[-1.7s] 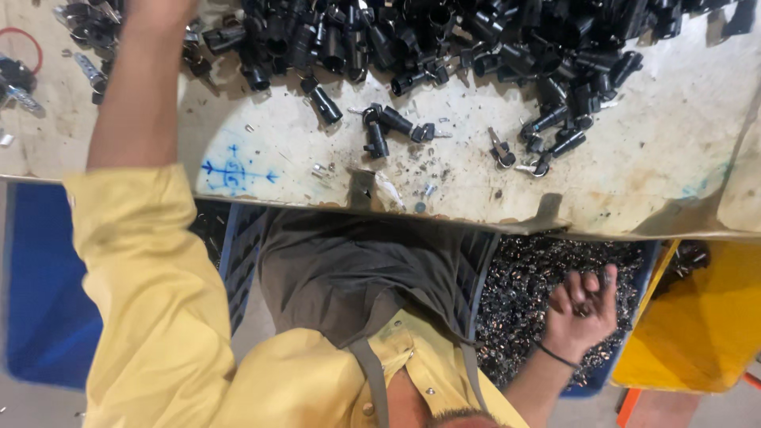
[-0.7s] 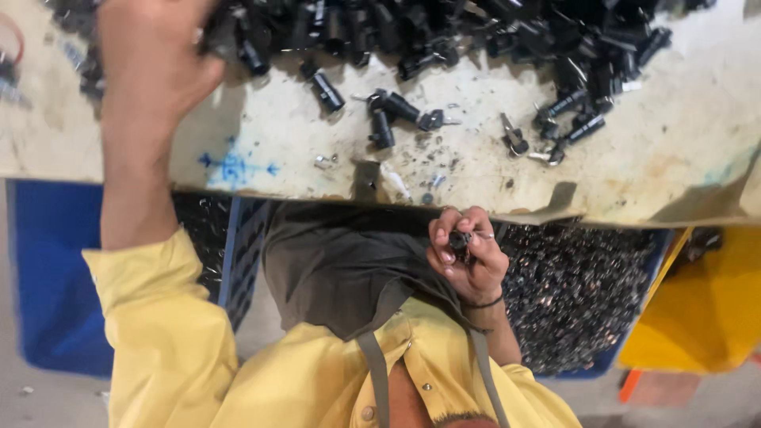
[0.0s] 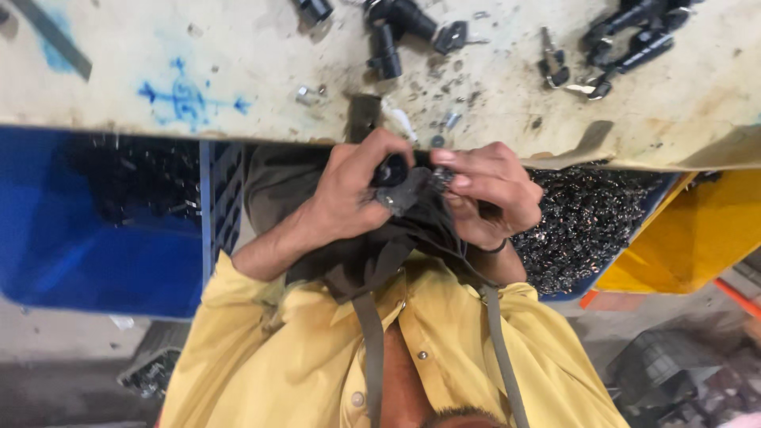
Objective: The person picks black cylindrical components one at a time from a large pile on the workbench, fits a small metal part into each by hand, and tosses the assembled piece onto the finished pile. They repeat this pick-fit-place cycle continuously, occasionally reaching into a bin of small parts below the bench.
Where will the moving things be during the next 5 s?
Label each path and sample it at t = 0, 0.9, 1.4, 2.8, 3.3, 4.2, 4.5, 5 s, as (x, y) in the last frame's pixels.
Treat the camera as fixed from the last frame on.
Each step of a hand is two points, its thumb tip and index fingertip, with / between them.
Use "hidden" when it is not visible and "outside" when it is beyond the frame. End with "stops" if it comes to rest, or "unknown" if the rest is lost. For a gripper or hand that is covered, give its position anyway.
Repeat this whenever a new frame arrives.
black lock cylinder with key: (390, 171) (379, 162) (394, 193) hidden hidden hidden hidden hidden
black lock cylinder with key: (313, 10) (313, 10) (313, 10) (313, 10) (313, 10) (382, 185) (430, 197) (403, 208)
handful of small metal parts: (441, 180) (463, 171) (447, 183) hidden (469, 156) (456, 185) (440, 195) (483, 171)
left hand: (406, 189)/(406, 155) (395, 162)/(392, 140) (404, 200)/(422, 153) (373, 222)/(414, 142) (231, 149)/(186, 55) (400, 195)/(397, 157) (416, 204)/(420, 197) (410, 223)/(426, 153)
right hand: (453, 185)/(465, 179) (486, 167)/(458, 135) (473, 187)/(464, 169) (383, 206)/(382, 200) (504, 123)/(480, 101) (484, 167)/(458, 164) (459, 189)/(447, 177) (416, 212)/(425, 203)

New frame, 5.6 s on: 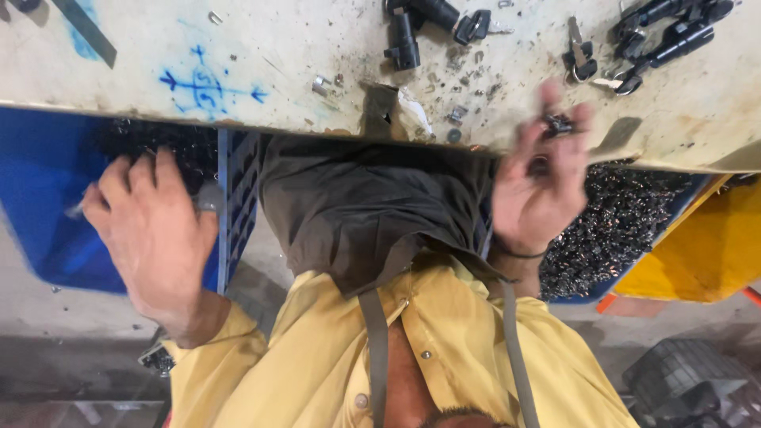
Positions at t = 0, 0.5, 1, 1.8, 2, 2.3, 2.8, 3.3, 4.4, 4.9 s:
black lock cylinder with key: (403, 39) (418, 50) (382, 185) hidden hidden hidden hidden hidden hidden hidden
black lock cylinder with key: (438, 12) (438, 12) hidden hidden hidden hidden (454, 23) (422, 204) hidden hidden
handful of small metal parts: (549, 140) (507, 172) (477, 172) (523, 164) (533, 162) (556, 158) (503, 177) (485, 208) hidden hidden
left hand: (221, 199)/(188, 136) (403, 65)/(421, 39) (417, 193)/(409, 168) (392, 253)/(453, 163) (379, 251)/(447, 164) (257, 220)/(232, 144) (384, 68)/(419, 23) (427, 241)/(437, 193) (299, 224)/(293, 116) outside
right hand: (553, 146)/(565, 112) (532, 162)/(513, 150) (508, 168)/(484, 139) (427, 227)/(425, 217) (415, 224)/(411, 217) (560, 161)/(553, 139) (531, 176)/(491, 158) (498, 213)/(508, 197) (551, 191)/(560, 168) (578, 164)/(631, 175)

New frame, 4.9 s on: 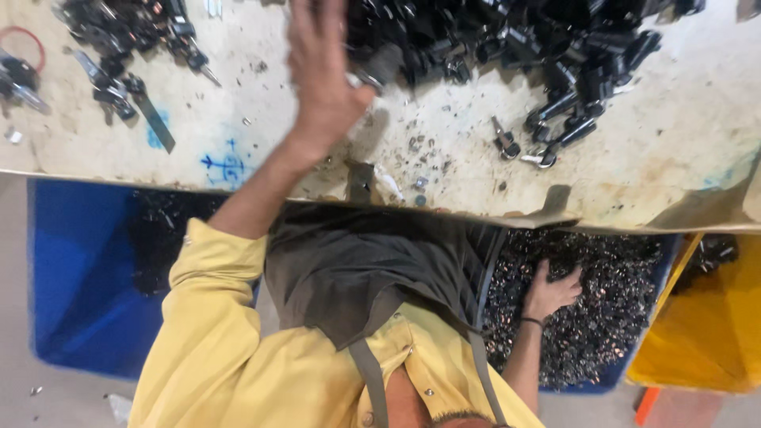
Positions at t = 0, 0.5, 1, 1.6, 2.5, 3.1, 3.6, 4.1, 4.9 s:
black lock cylinder with key: hidden hidden (270, 123) (318, 201) (401, 270) hidden hidden hidden hidden
handful of small metal parts: hidden (539, 270) (621, 309) (532, 274) hidden hidden (460, 228) (463, 239) (448, 236)
left hand: (360, 74)/outside (370, 86)/(391, 33) (280, 131)/(279, 99) (347, 217)/(332, 193) (407, 282)/(427, 225) (375, 309)/(411, 224) (235, 237)/(203, 191) unknown
right hand: (544, 238)/(594, 247) (538, 250)/(553, 250) (666, 293)/(653, 285) (562, 268)/(544, 253) (408, 278)/(413, 266) (395, 274)/(393, 268) (480, 212)/(464, 196) (489, 222)/(467, 209) (468, 227)/(458, 222)

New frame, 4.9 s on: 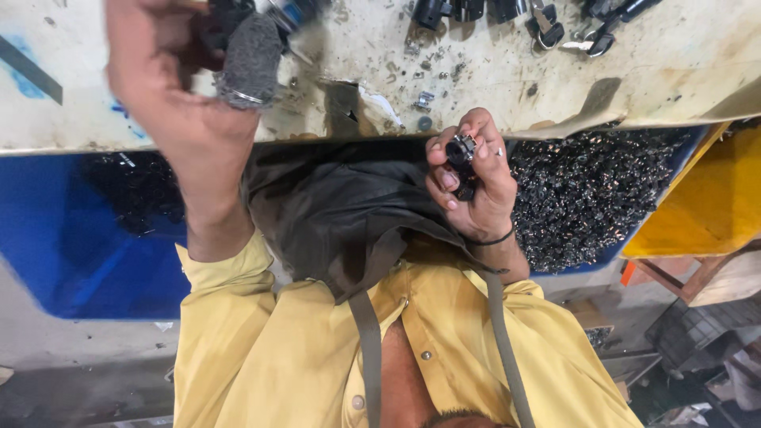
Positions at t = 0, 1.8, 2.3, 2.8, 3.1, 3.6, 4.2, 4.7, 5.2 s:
black lock cylinder with key: hidden (327, 36) (254, 151) (376, 181) (403, 209) hidden hidden hidden hidden
black lock cylinder with key: hidden hidden hidden hidden hidden hidden hidden (390, 184) (402, 208)
handful of small metal parts: (461, 157) (461, 177) (457, 146) (451, 179) (464, 176) (483, 171) (482, 163) (413, 181) hidden
left hand: (257, 48)/outside (246, 174)/(192, 101) (309, 163)/(305, 142) (400, 200)/(399, 159) (400, 238)/(421, 148) (239, 208)/(203, 139) (223, 2)/outside (412, 200)/(407, 134) (414, 224)/(429, 148)
right hand: (487, 145)/(473, 136) (491, 139)/(450, 143) (480, 159)/(471, 134) (467, 187)/(476, 168) (409, 217)/(415, 204) (447, 142)/(463, 112) (501, 163)/(478, 131) (425, 200)/(428, 185) (418, 206)/(421, 205)

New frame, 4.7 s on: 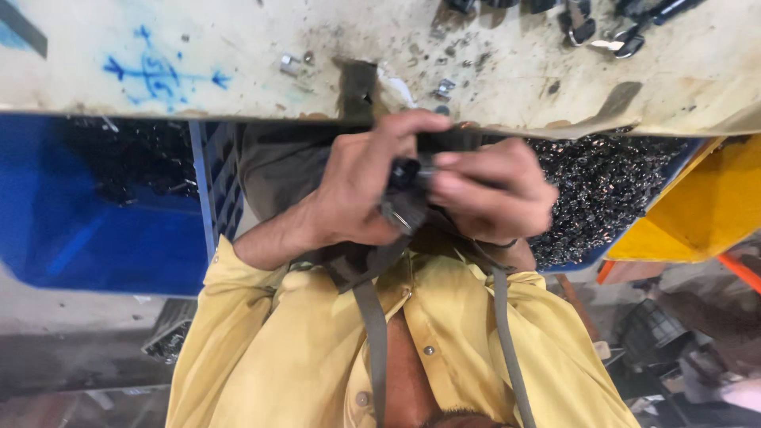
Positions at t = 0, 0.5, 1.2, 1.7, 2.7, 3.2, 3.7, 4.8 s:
black lock cylinder with key: (403, 175) (414, 201) (395, 169) hidden hidden hidden hidden hidden
handful of small metal parts: (428, 174) hidden hidden (468, 134) hidden hidden (489, 153) hidden
left hand: (422, 192)/(427, 124) (423, 217)/(451, 141) (370, 204)/(403, 111) outside (424, 194)/(453, 120) (271, 185)/(257, 109) outside (403, 209)/(457, 128)
right hand: (439, 193)/(444, 179) (430, 200)/(433, 198) (404, 194)/(380, 185) (491, 145)/(459, 116) (430, 193)/(437, 183) (505, 141)/(480, 130) (514, 146)/(482, 106) (417, 211)/(408, 192)

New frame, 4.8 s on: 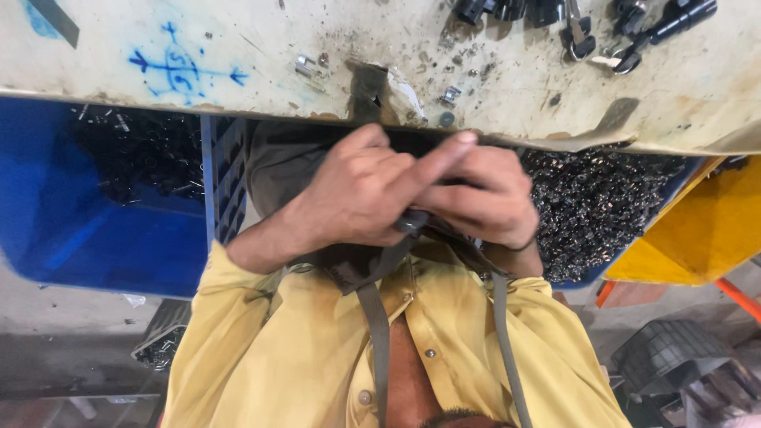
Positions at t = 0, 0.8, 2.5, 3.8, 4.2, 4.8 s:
handful of small metal parts: hidden hidden (616, 183) (603, 237) (605, 231) (568, 200)
left hand: (407, 212)/(464, 131) outside (299, 144)/(337, 35) unknown
right hand: (421, 213)/(413, 193) (539, 187)/(519, 162) (607, 158)/(660, 151) (657, 222)/(663, 213) (651, 231)/(664, 207) (605, 189)/(600, 170)

